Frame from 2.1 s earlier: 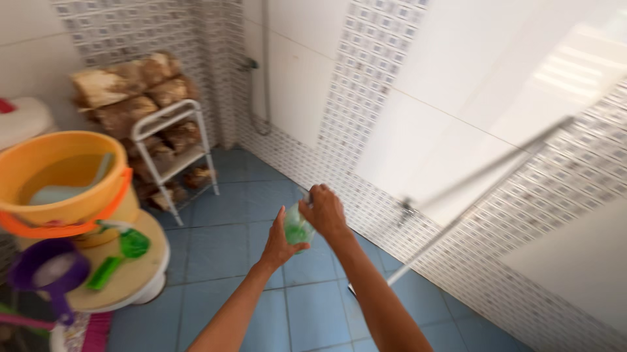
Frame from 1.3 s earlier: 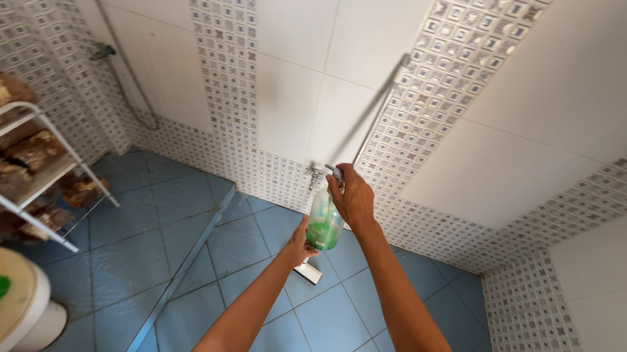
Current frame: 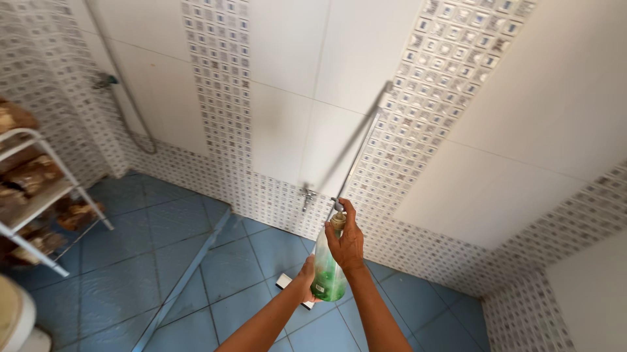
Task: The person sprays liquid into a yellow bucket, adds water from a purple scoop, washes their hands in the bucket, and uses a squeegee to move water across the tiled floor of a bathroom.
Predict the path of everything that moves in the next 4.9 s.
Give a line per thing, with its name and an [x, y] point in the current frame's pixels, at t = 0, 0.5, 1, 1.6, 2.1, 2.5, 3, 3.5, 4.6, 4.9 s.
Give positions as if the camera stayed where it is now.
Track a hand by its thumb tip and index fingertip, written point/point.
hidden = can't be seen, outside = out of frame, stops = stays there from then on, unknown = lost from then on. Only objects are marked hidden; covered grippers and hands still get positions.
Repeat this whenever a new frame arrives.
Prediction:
clear pump bottle of green soap: [329, 262] [306, 243] [294, 242] [280, 235] [249, 233] [198, 245] [99, 263] outside outside outside
left hand: [311, 254]/[321, 265] [287, 239]/[308, 252] [276, 237]/[293, 250] [262, 229]/[288, 235] [236, 224]/[248, 228] [184, 229]/[194, 238] [83, 233]/[100, 239] outside outside outside
right hand: [327, 222]/[343, 199] [294, 203]/[303, 177] [282, 199]/[290, 178] [275, 202]/[288, 193] [245, 205]/[260, 193] [191, 219]/[208, 205] [92, 238]/[110, 215] outside/[4, 252] outside outside

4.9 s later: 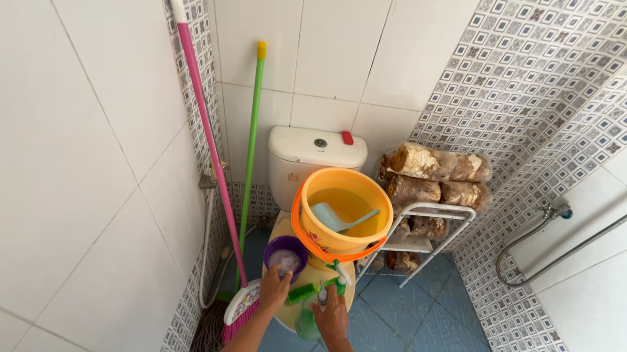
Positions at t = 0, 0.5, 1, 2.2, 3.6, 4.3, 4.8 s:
clear pump bottle of green soap: [311, 318] [308, 304] [308, 306] [308, 295] stops
purple plastic scoop: [285, 258] [284, 263] [277, 265] [412, 278] outside outside outside
white soapy cloth: [285, 261] [284, 265] [276, 263] [420, 299] outside outside outside
left hand: [291, 270]/[279, 264] [286, 302]/[263, 277] [274, 291]/[262, 292] [381, 319]/[364, 309] outside outside outside
right hand: [312, 306]/[326, 290] [311, 294]/[323, 277] [309, 302]/[322, 279] [431, 290]/[430, 284] outside outside outside

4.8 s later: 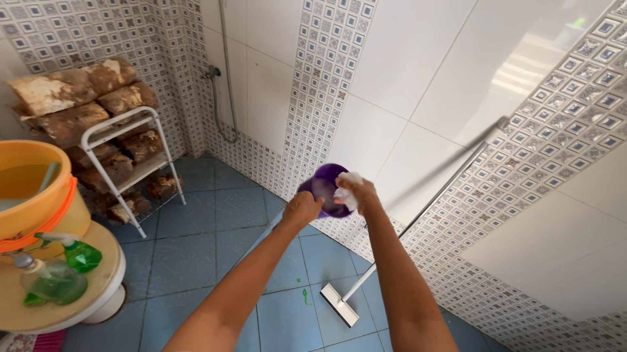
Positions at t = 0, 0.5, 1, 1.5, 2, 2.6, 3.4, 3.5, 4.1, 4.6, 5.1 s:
purple plastic scoop: [331, 190] [320, 169] [325, 165] [331, 174] [345, 184] [339, 184] [319, 182] [315, 182] [301, 176] [304, 177] [305, 180]
white soapy cloth: [347, 191] [360, 170] [359, 161] [329, 180] [334, 192] [336, 195] [337, 176] [343, 176] [347, 166] [352, 171] [313, 179]
left hand: [324, 198]/[310, 205] [315, 179]/[304, 190] [319, 176]/[309, 192] [321, 185]/[309, 198] [332, 193]/[317, 206] [326, 195]/[311, 209] [315, 192]/[302, 202] [310, 191]/[298, 203] [297, 188]/[286, 201] stops
right hand: [340, 182]/[344, 180] [352, 167]/[351, 167] [352, 150]/[353, 170] [332, 186]/[327, 179] [334, 187]/[342, 189] [334, 198]/[336, 190] [344, 162]/[336, 166] [345, 162]/[340, 164] [343, 156]/[341, 165] [350, 159]/[345, 168] [316, 165]/[316, 167]

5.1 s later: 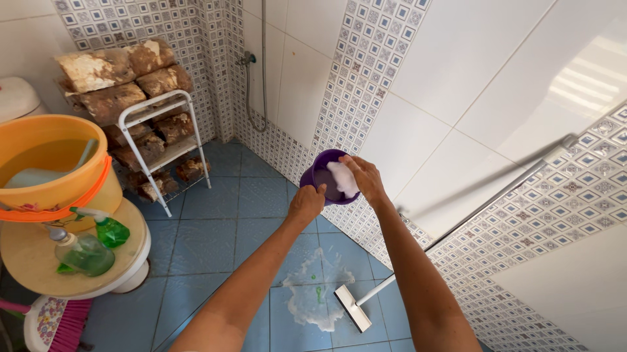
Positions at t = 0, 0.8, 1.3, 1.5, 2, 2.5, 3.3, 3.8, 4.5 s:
purple plastic scoop: [333, 177] [305, 171] [227, 166] [179, 167] [45, 174] outside outside outside outside
white soapy cloth: [342, 177] [300, 179] [224, 174] [178, 177] [46, 185] outside outside outside outside
left hand: [324, 185]/[315, 200] [291, 180]/[289, 208] [208, 181]/[214, 209] [155, 184]/[167, 211] outside/[25, 227] outside outside outside outside
right hand: [347, 163]/[347, 165] [335, 171]/[331, 169] [255, 167]/[248, 165] [203, 166]/[196, 164] [61, 172]/[50, 167] outside outside outside outside

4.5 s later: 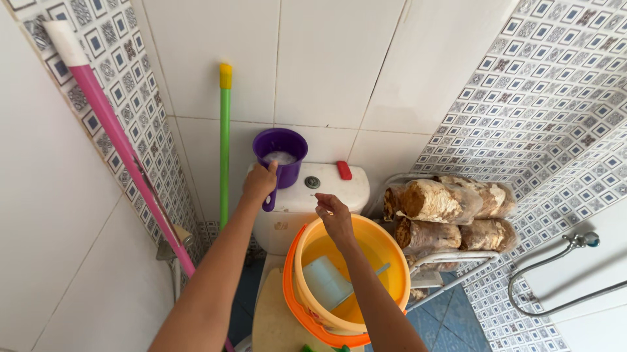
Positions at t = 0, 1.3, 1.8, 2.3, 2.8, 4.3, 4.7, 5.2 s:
left hand: [278, 163]/[274, 181] [325, 239]/[331, 242] [319, 242]/[325, 246] [311, 245]/[315, 253] [323, 240]/[336, 243] [332, 236]/[343, 234] [338, 244]/[344, 248] [352, 271]/[348, 264]
right hand: [318, 208]/[317, 197] [337, 241]/[336, 234] [347, 246]/[339, 238] [345, 256]/[343, 247] [317, 239]/[309, 250] [346, 237]/[345, 231] [327, 242]/[335, 234] [323, 259]/[332, 258]

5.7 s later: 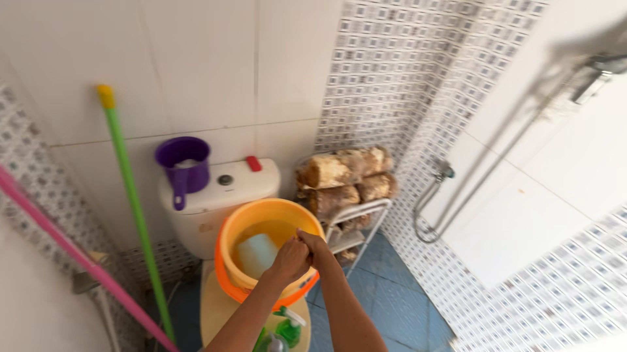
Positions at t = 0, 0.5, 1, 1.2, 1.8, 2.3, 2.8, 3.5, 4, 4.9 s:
left hand: [307, 256]/[304, 258] [412, 303]/[404, 289] outside/[517, 338] outside outside outside outside outside outside outside
right hand: [298, 227]/[295, 238] [395, 276]/[399, 283] outside/[527, 347] outside outside outside outside outside outside outside

